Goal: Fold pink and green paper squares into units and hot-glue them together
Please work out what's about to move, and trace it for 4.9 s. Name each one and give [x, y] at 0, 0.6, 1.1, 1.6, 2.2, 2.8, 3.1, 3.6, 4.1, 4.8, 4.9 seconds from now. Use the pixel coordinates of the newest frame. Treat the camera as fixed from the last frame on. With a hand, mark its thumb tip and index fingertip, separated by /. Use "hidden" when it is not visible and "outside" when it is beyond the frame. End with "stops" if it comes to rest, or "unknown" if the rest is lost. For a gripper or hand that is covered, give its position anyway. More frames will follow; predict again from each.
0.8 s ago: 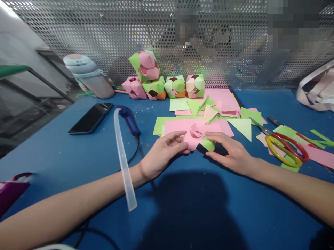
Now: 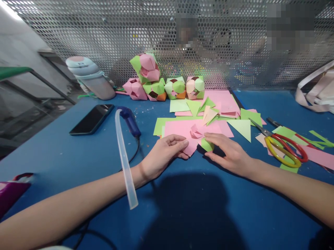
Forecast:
pink folded paper unit: [190, 147] [194, 148] [190, 144] [190, 140] [191, 145] [192, 149] [188, 148] [189, 149] [191, 147] stops
left hand: [190, 142]/[188, 141] [193, 148]/[193, 144] [189, 140]/[190, 139] [187, 140]/[187, 134] [187, 149]/[193, 136] [197, 158]/[191, 144] [182, 152]/[194, 137] [187, 153]/[192, 144] [190, 147]/[190, 141] [192, 147]/[193, 141] [193, 148]/[194, 141]

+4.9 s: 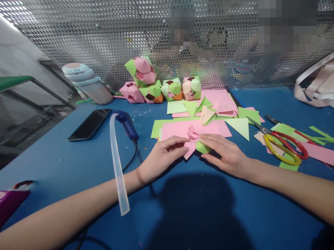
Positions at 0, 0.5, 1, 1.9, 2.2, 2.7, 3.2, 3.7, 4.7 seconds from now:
pink folded paper unit: [189, 149] [189, 147] [187, 148] [190, 150] [191, 151] [191, 151] [191, 150] [189, 151] [178, 126]
green folded paper unit: [202, 147] [203, 147] [200, 147] [201, 150] [202, 151] [203, 150] [203, 150] [202, 152] [187, 125]
pink folded paper unit: [193, 132] [193, 132] [193, 132] [193, 132] [193, 132] [193, 132] [189, 129] [186, 128] [191, 153]
left hand: [189, 149]/[191, 142] [192, 154]/[194, 141] [189, 157]/[190, 140] [190, 158]/[194, 145] [191, 159]/[194, 148] [192, 160]/[194, 142] [185, 138]/[189, 137] [184, 133]/[187, 135] [187, 147]/[186, 151]
right hand: [206, 157]/[199, 141] [206, 158]/[199, 138] [206, 155]/[202, 139] [203, 159]/[198, 143] [205, 159]/[197, 145] [204, 158]/[199, 142] [202, 159]/[197, 143] [201, 159]/[194, 145] [198, 129]/[192, 121]

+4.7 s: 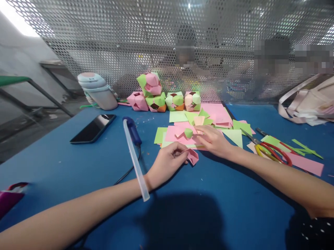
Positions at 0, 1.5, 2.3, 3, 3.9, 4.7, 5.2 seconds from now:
pink folded paper unit: [193, 157] [198, 158] [200, 158] [200, 147] stops
pale green paper square: [235, 137] [235, 137] [217, 134] [206, 160] [204, 165] [207, 172] [208, 169]
left hand: [189, 152]/[188, 155] [195, 157]/[195, 152] [200, 156]/[201, 153] [199, 157]/[202, 151] [201, 168]/[202, 152] [195, 167]/[199, 168] [195, 160]/[196, 165]
right hand: [199, 137]/[194, 129] [229, 113]/[226, 112] [227, 141]/[220, 134] [216, 172]/[207, 168] [210, 164]/[210, 161] [212, 164]/[207, 165] [216, 161]/[210, 165]

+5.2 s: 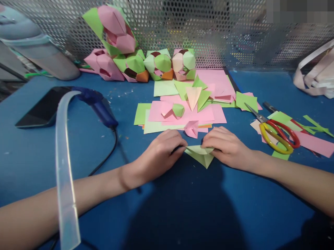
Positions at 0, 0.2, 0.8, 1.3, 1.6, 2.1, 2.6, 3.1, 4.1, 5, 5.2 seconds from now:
pale green paper square: [201, 154] [202, 154] [201, 152] [199, 152] [198, 152] [197, 152] [198, 153] [197, 149] [197, 152] [204, 152] [201, 154]
left hand: [185, 146]/[187, 150] [184, 146]/[185, 152] [183, 147]/[186, 150] [182, 147]/[188, 149] [181, 147]/[186, 149] [181, 147]/[187, 149] [181, 145]/[185, 148] [198, 202]/[207, 169] [201, 188]/[193, 158] [190, 159]/[193, 146] [192, 159]/[197, 150]
right hand: [212, 145]/[204, 150] [209, 149]/[202, 151] [210, 158]/[205, 158] [212, 159]/[206, 160] [212, 159]/[205, 161] [212, 161]/[205, 162] [214, 164]/[207, 163] [213, 164]/[211, 165] [212, 166]/[205, 160] [220, 148]/[217, 143] [216, 143]/[211, 145]

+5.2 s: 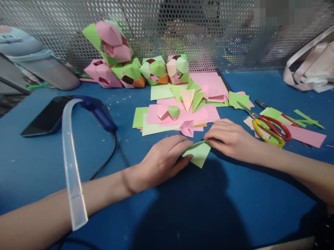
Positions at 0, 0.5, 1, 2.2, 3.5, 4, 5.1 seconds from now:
pale green paper square: [198, 152] [199, 157] [199, 148] [201, 154] [192, 152] [190, 149] [186, 148]
left hand: [188, 157]/[193, 147] [187, 148]/[186, 145] [182, 145]/[183, 141] [181, 154]/[190, 146] [190, 151]/[192, 142] [186, 146]/[187, 140] [188, 145]/[186, 140]
right hand: [210, 140]/[206, 142] [207, 147]/[197, 123] [208, 143]/[199, 121] [218, 143]/[208, 141] [201, 141]/[197, 136] [200, 138]/[204, 135] [196, 151]/[195, 143]

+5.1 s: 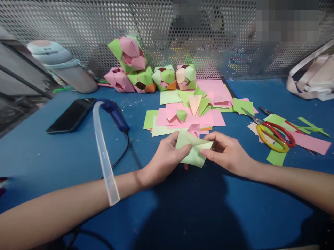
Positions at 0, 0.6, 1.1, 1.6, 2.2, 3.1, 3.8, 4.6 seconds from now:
pale green paper square: [194, 149] [196, 148] [195, 148] [199, 154] [202, 159] [198, 162] [198, 160] [196, 159]
left hand: [196, 146]/[193, 142] [195, 147]/[193, 144] [194, 146]/[194, 142] [193, 144]/[200, 144] [198, 151]/[196, 158] [198, 150]/[197, 155] stops
right hand: [203, 151]/[202, 145] [205, 143]/[202, 134] [204, 145]/[199, 132] [206, 142]/[208, 140] [204, 148]/[202, 150] [205, 152]/[204, 155] [209, 153]/[198, 155] [204, 153]/[200, 153]

